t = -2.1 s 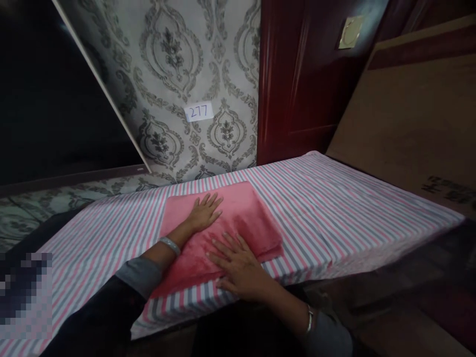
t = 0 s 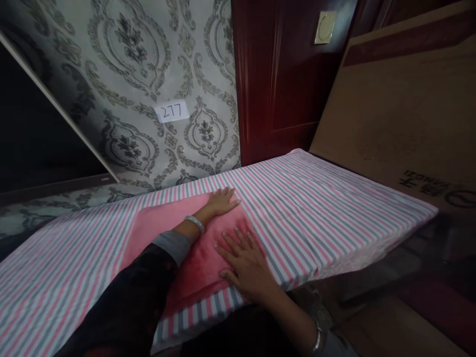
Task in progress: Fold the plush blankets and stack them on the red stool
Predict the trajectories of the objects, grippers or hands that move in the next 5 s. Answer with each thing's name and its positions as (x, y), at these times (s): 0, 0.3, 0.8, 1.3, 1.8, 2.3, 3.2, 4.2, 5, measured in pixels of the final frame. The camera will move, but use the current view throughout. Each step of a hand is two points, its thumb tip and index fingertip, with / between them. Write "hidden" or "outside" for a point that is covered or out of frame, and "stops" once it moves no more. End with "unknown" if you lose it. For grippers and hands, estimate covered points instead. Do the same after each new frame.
left hand: (240, 200)/(234, 189) (232, 191)/(230, 187) (222, 204)/(224, 196) (205, 214)/(208, 202) (197, 206)/(200, 198) (178, 228)/(181, 214) (159, 220)/(162, 209) (155, 217)/(159, 209) (209, 224)/(212, 209)
right hand: (218, 274)/(213, 246) (219, 274)/(213, 246) (216, 266)/(211, 246) (201, 274)/(191, 254) (202, 273)/(192, 254) (156, 304)/(148, 278) (158, 303)/(149, 279) (119, 349)/(107, 320) (209, 279)/(203, 252)

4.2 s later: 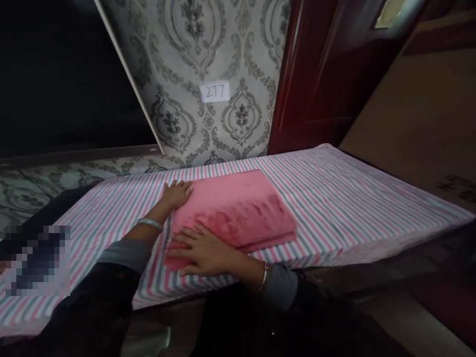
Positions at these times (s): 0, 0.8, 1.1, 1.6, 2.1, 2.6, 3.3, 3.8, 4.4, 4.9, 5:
left hand: (192, 186)/(192, 181) (241, 199)/(242, 186) (258, 194)/(256, 180) (269, 186)/(258, 175) (260, 170)/(254, 169) (240, 205)/(234, 190) (203, 227)/(197, 210) (205, 230)/(202, 215) (247, 257)/(248, 232) (249, 253)/(247, 231) (249, 252)/(247, 230)
right hand: (180, 274)/(169, 254) (245, 240)/(239, 218) (262, 230)/(257, 209) (260, 239)/(256, 216) (262, 239)/(257, 216) (265, 236)/(259, 216) (243, 222)/(237, 206) (244, 221)/(236, 210) (243, 192)/(236, 183) (250, 182)/(246, 176) (252, 185)/(248, 177)

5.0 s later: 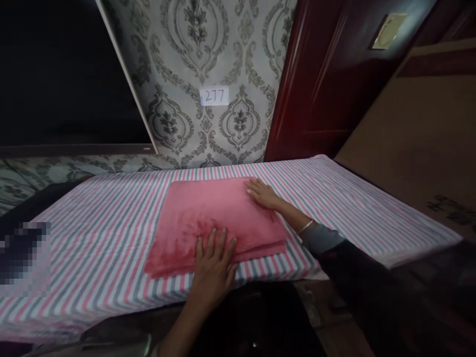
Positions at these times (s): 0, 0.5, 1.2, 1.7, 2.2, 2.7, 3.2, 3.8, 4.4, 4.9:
folded pink plush blanket: (216, 220) (216, 220) (216, 220) (216, 220) (216, 220) (216, 220) (216, 220) (216, 220) (221, 209) (227, 207)
left hand: (237, 263)/(236, 239) (231, 260)/(235, 239) (200, 261)/(202, 240) (203, 261)/(203, 241) (209, 263)/(203, 242) (202, 265)/(203, 243) (203, 261)/(202, 241) (194, 265)/(195, 240) (159, 240)/(167, 224) (164, 147)/(165, 142)
right hand: (246, 192)/(242, 184) (249, 222)/(245, 208) (193, 216)/(188, 202) (199, 194)/(199, 187) (174, 223)/(169, 209) (175, 196)/(173, 192) (202, 200)/(199, 189) (264, 254)/(262, 225) (282, 223)/(271, 211) (277, 147)/(275, 146)

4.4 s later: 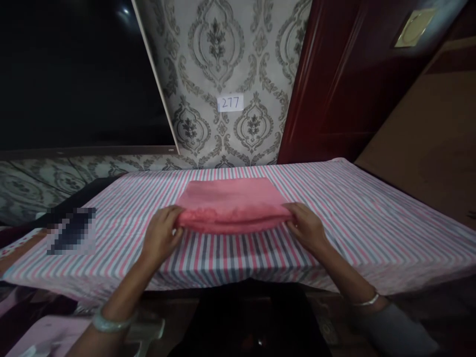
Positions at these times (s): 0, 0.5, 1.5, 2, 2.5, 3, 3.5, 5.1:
folded pink plush blanket: (232, 203) (238, 202) (240, 221) (240, 214) (240, 214) stops
left hand: (179, 224)/(185, 211) (186, 147)/(187, 143) (206, 178)/(204, 173) (204, 195)/(201, 191) (200, 214)/(197, 210) (199, 220)/(196, 216) (212, 184)/(208, 172) unknown
right hand: (289, 219)/(278, 207) (287, 147)/(286, 147) (271, 181)/(274, 173) (285, 207)/(279, 201) (288, 220)/(283, 209) (288, 223)/(284, 215) (267, 182)/(269, 170) (270, 184)/(280, 181)

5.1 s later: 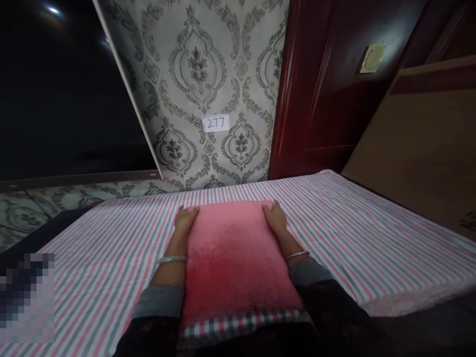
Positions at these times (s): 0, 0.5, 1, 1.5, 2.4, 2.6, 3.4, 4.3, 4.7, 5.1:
folded pink plush blanket: (233, 252) (233, 253) (228, 174) (234, 246) stops
right hand: (265, 204)/(275, 200) (262, 205)/(262, 206) (293, 155)/(297, 138) (308, 287)/(299, 271) (301, 272)/(289, 257) (262, 246)/(258, 223) (253, 250)/(251, 230) (220, 243)/(215, 226) stops

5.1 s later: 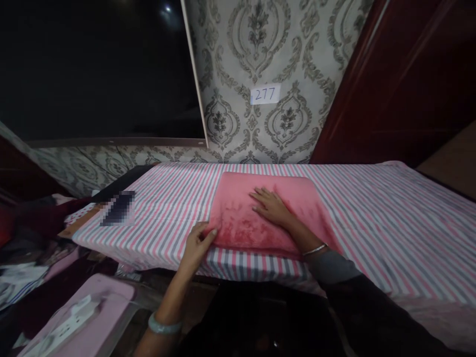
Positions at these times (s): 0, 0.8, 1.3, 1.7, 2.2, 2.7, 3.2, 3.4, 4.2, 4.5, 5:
left hand: (217, 229)/(215, 229) (216, 224)/(214, 219) (216, 226)/(214, 220) (217, 225)/(215, 219) (216, 224)/(215, 216) (216, 222)/(213, 216) (220, 207)/(213, 193) (249, 180)/(242, 168) (241, 178)/(235, 176) (234, 177)/(228, 177) (238, 205)/(238, 192)
right hand: (254, 206)/(250, 193) (338, 240)/(338, 240) (338, 245)/(336, 239) (337, 247)/(334, 246) (347, 249)/(343, 249) (343, 244)/(344, 252) (322, 222)/(326, 204) (282, 178)/(289, 166) (283, 188)/(286, 181) (283, 189)/(286, 181) (300, 211)/(302, 200)

